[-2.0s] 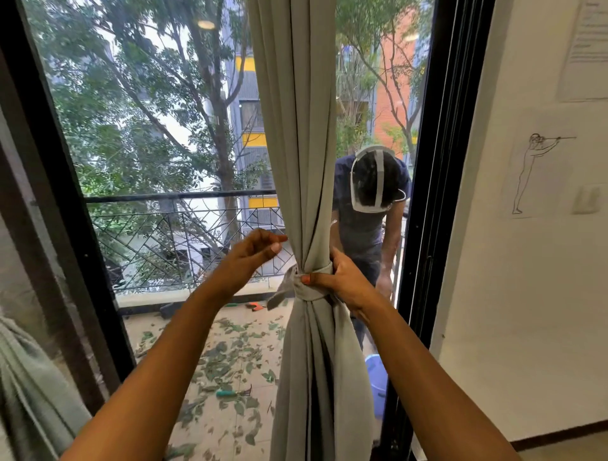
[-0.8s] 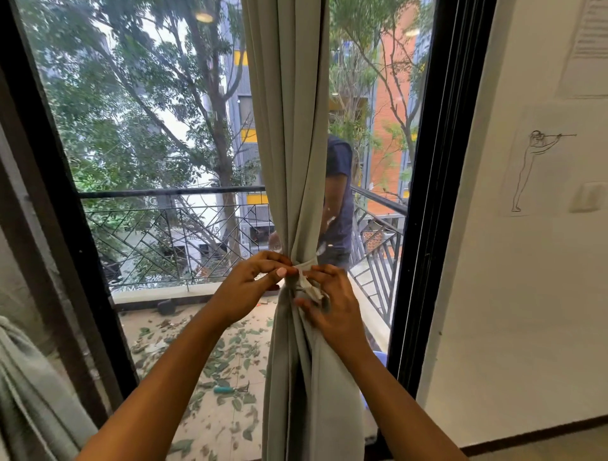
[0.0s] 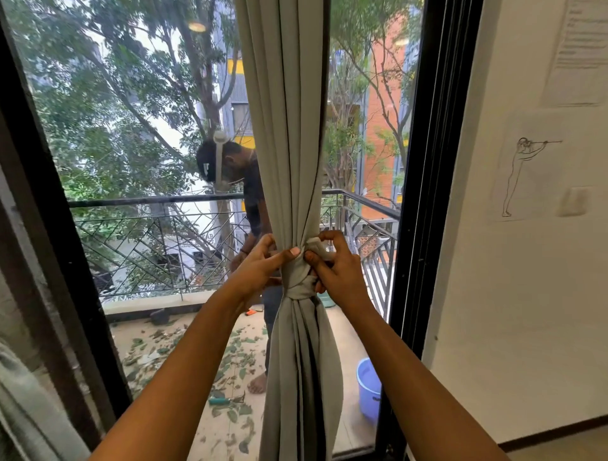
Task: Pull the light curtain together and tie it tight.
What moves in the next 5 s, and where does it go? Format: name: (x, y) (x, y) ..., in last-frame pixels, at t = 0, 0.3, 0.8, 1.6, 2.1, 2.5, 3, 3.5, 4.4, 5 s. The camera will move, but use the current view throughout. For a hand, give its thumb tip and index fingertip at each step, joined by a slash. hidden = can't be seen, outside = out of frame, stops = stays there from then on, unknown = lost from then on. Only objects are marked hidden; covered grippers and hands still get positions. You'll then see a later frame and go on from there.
light grey-green curtain: (296, 233) (289, 236) (283, 238) (277, 240) (286, 240) (285, 241) (280, 241) (282, 238) (276, 245) (277, 243)
grey-green fabric curtain tie: (302, 276) (295, 278) (290, 277) (284, 279) (292, 278) (289, 278) (283, 278) (285, 278) (286, 288) (289, 287)
left hand: (298, 251)/(293, 236) (291, 253)/(287, 238) (284, 255)/(285, 250) (293, 261)/(280, 245) (300, 263)/(287, 241) (292, 264)/(291, 245) (279, 252)/(283, 243) (278, 250)/(284, 239) (290, 261)/(268, 244) (296, 260)/(254, 219)
right hand: (307, 250)/(316, 240) (303, 261)/(316, 248) (307, 259)/(303, 257) (295, 295)/(299, 252) (311, 270)/(306, 260) (305, 270)/(299, 258) (300, 268)/(299, 266) (297, 265)/(300, 261) (295, 291)/(296, 280) (308, 284)/(305, 281)

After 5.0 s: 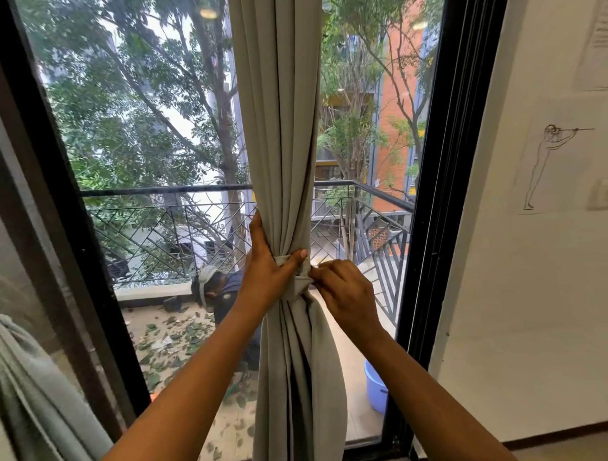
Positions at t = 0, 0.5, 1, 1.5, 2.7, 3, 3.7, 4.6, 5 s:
light grey-green curtain: (286, 233) (284, 230) (286, 224) (282, 223) (302, 229) (296, 229) (278, 51) outside (283, 149)
grey-green fabric curtain tie: (297, 278) (297, 274) (292, 259) (296, 259) (314, 283) (305, 278) hidden hidden (290, 266)
left hand: (305, 251)/(262, 207) (294, 246)/(261, 212) (290, 263)/(280, 237) (290, 254)/(285, 254) (303, 267)/(295, 272) (304, 270)/(291, 256) outside outside (271, 81)/(264, 62)
right hand: (317, 275)/(313, 273) (306, 270)/(306, 266) (304, 246)/(305, 241) (306, 256)/(320, 260) (308, 309)/(309, 313) (323, 284)/(336, 265) outside outside (282, 77)/(296, 47)

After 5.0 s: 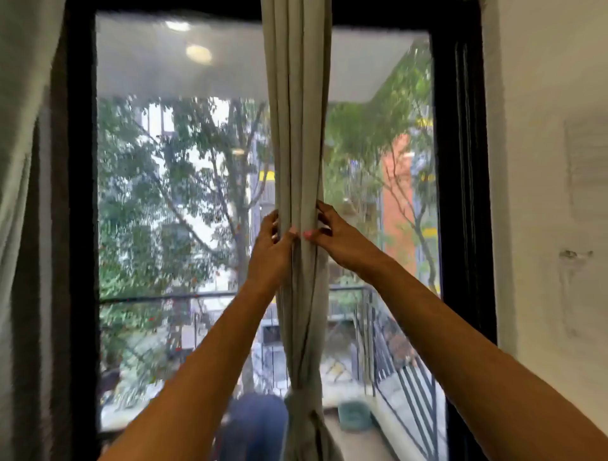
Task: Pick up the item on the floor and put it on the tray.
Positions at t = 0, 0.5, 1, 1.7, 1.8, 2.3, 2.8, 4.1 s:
light grey-green curtain: (302, 276) outside stops
left hand: (292, 217)/(286, 201) outside outside outside outside outside outside outside
right hand: (302, 217)/(313, 190) outside outside outside outside outside outside unknown

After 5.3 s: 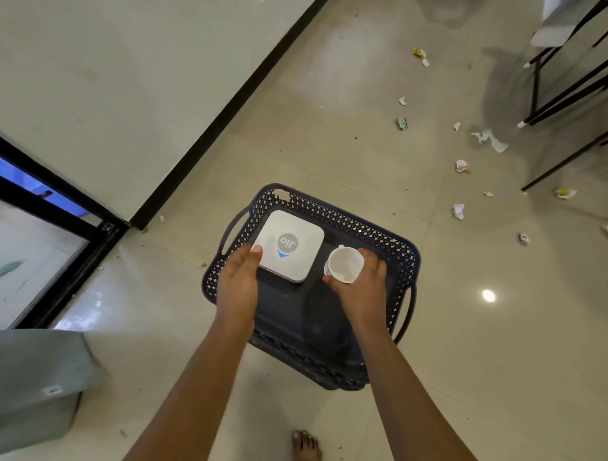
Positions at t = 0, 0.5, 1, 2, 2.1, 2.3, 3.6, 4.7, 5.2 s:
left hand: (252, 244)/(244, 241) (221, 267)/(223, 244) (221, 268)/(226, 250) unknown
right hand: (324, 276)/(358, 249) (294, 266)/(327, 219) (284, 269)/(270, 231) unknown

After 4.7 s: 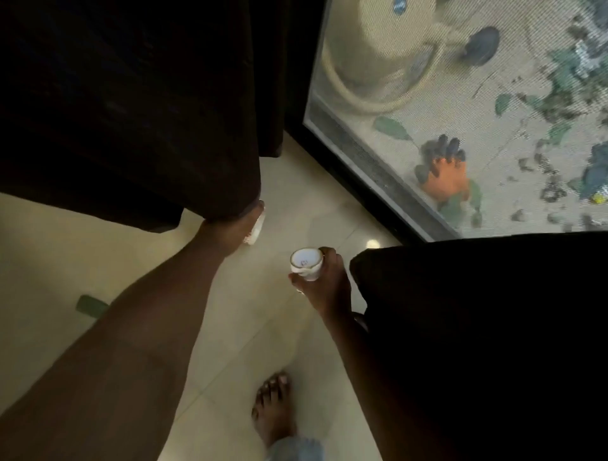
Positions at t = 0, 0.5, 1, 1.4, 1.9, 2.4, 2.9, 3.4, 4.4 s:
large mug with red floral pattern: (255, 226) outside hidden hidden hidden hidden hidden hidden hidden
small white cup with dark floral pattern: (307, 265) (338, 432) hidden hidden hidden hidden hidden hidden hidden
left hand: (274, 238)/(259, 228) outside unknown
right hand: (290, 277)/(317, 254) outside/(343, 403) unknown

